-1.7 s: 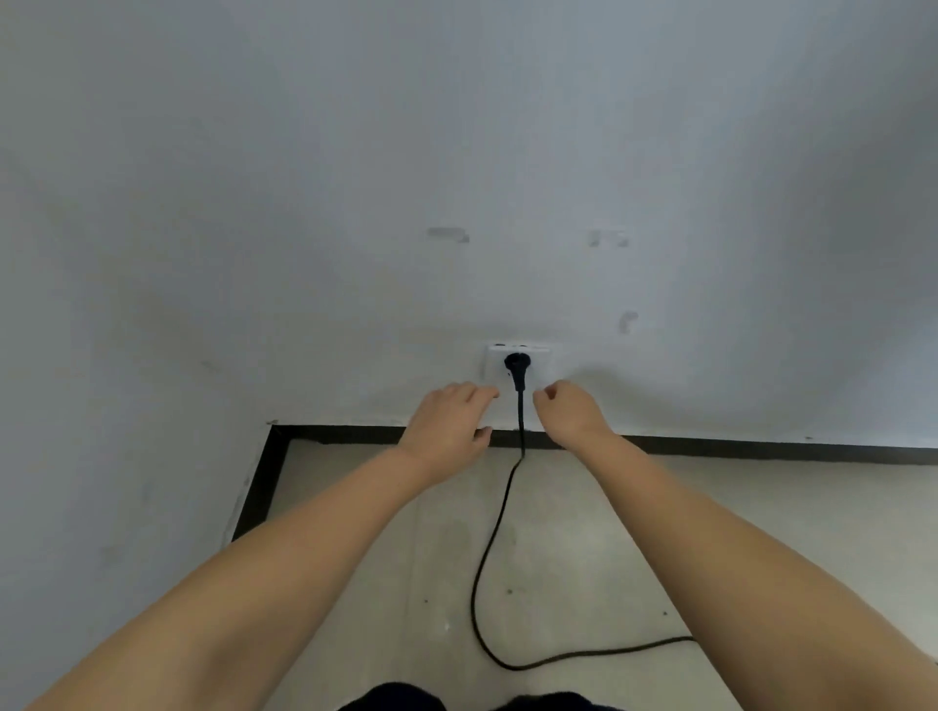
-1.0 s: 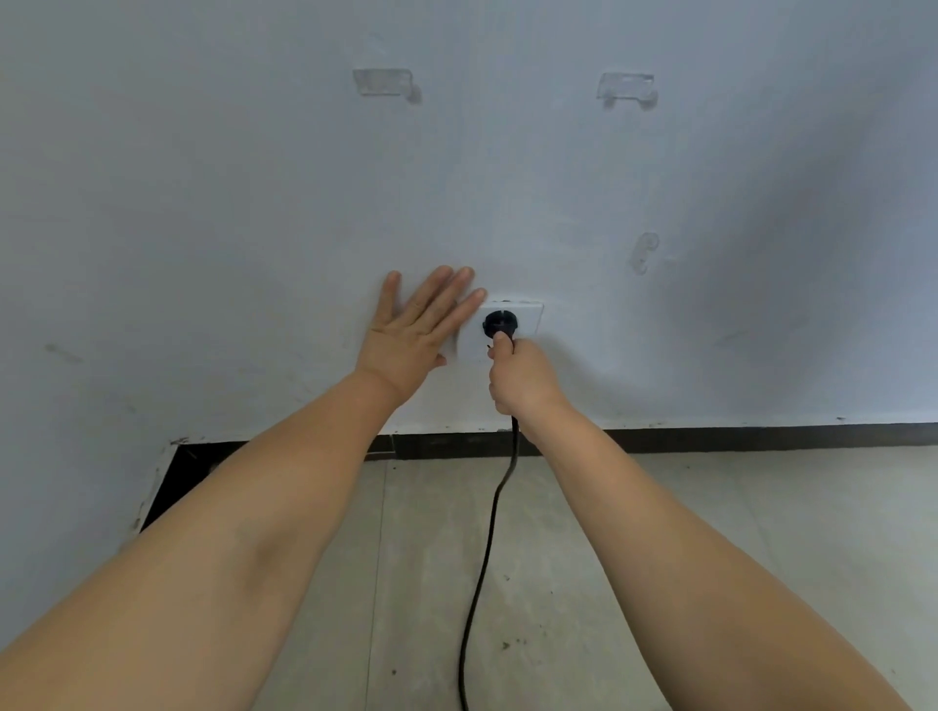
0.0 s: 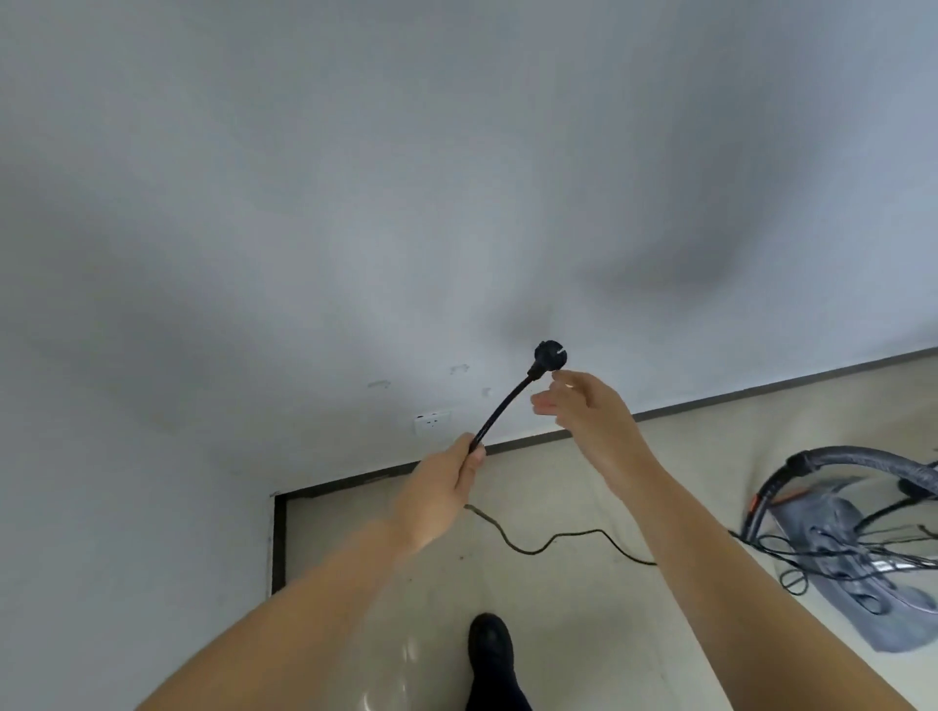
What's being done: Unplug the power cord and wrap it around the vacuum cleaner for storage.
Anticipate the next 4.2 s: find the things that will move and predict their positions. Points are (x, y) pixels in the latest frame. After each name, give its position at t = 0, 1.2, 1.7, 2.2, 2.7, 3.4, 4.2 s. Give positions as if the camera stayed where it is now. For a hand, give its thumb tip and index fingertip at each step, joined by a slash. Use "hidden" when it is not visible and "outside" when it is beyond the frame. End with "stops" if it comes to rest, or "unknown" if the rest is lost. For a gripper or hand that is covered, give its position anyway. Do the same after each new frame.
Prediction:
black power cord with plug: (528, 380) outside outside outside hidden hidden hidden
left hand: (478, 448)/(481, 464) outside outside outside outside outside outside
right hand: (555, 384)/(548, 375) outside unknown

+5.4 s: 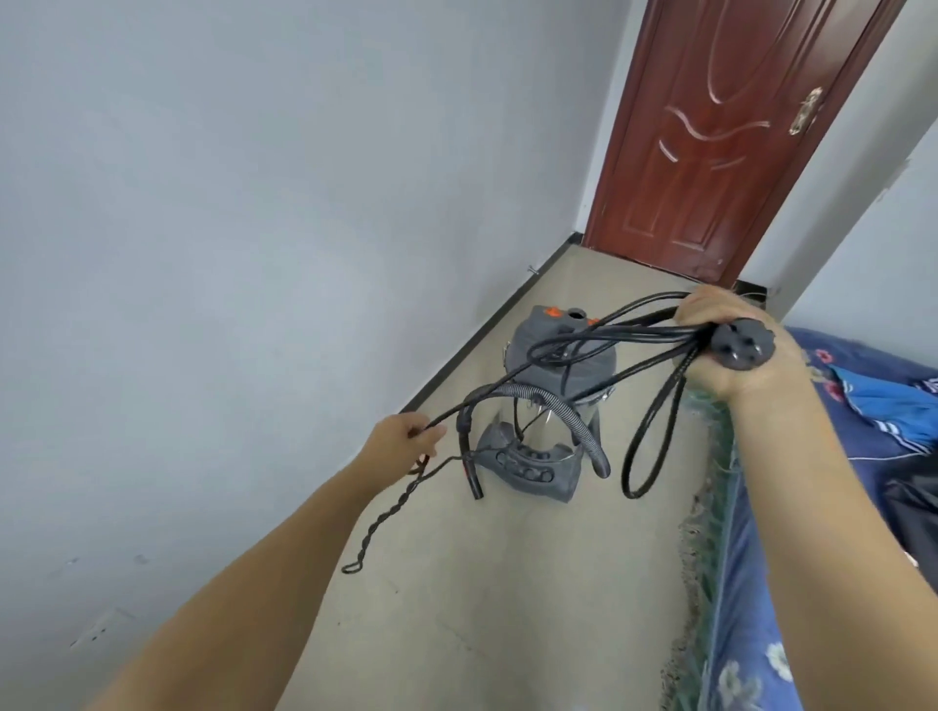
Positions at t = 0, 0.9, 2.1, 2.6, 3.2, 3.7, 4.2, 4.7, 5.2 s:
black power cord with plug: (652, 344) (569, 456) (621, 316) (598, 330) (569, 354) (572, 353) (569, 350) stops
left hand: (441, 426)/(429, 452) (495, 384)/(491, 368) (612, 283)/(615, 282) (556, 308)/(554, 308) (552, 349)/(551, 350) (550, 349)/(547, 348) (545, 347)/(543, 345) (530, 339)/(530, 333) (567, 349)/(560, 336)
right hand: (687, 294)/(721, 291) (522, 453)/(543, 460) (592, 317)/(589, 304) (589, 336)/(602, 331) (567, 362)/(573, 355) (572, 353)/(574, 351) (577, 351)/(588, 354) (578, 351)/(587, 359) (580, 335)/(577, 327)

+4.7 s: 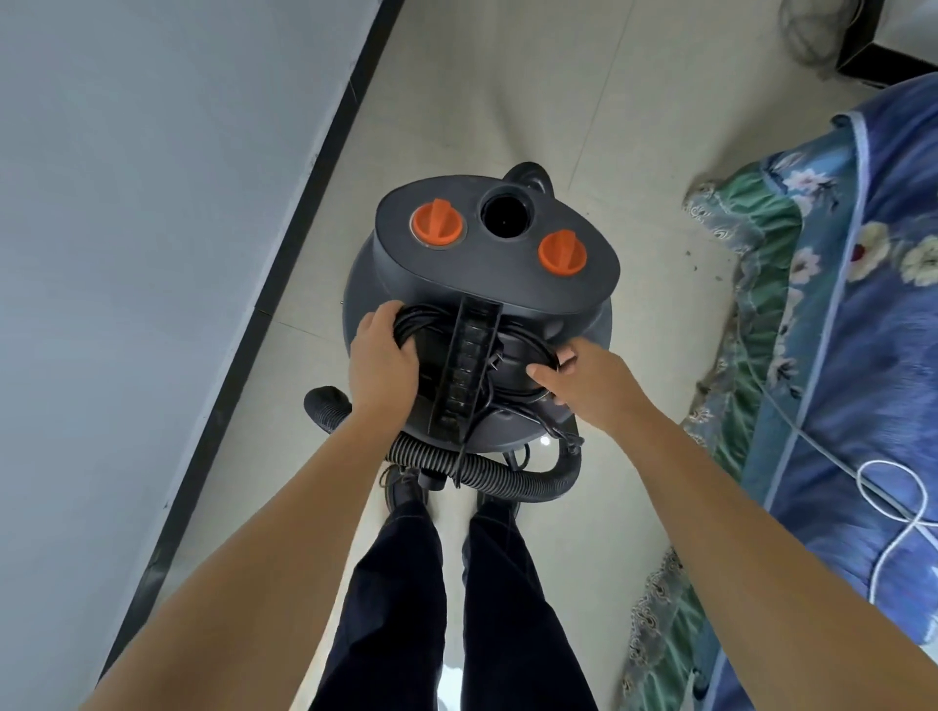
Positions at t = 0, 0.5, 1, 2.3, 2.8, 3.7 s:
black power cord with plug: (484, 359) (491, 356) (513, 269) outside outside outside
gray vacuum cleaner with orange knobs: (481, 320) (481, 320) (493, 265) (680, 23) outside outside
left hand: (398, 335)/(398, 301) (497, 370)/(475, 315) (508, 271)/(504, 233) outside outside outside
right hand: (526, 367)/(550, 365) (530, 314)/(522, 268) (555, 221)/(551, 173) outside outside outside

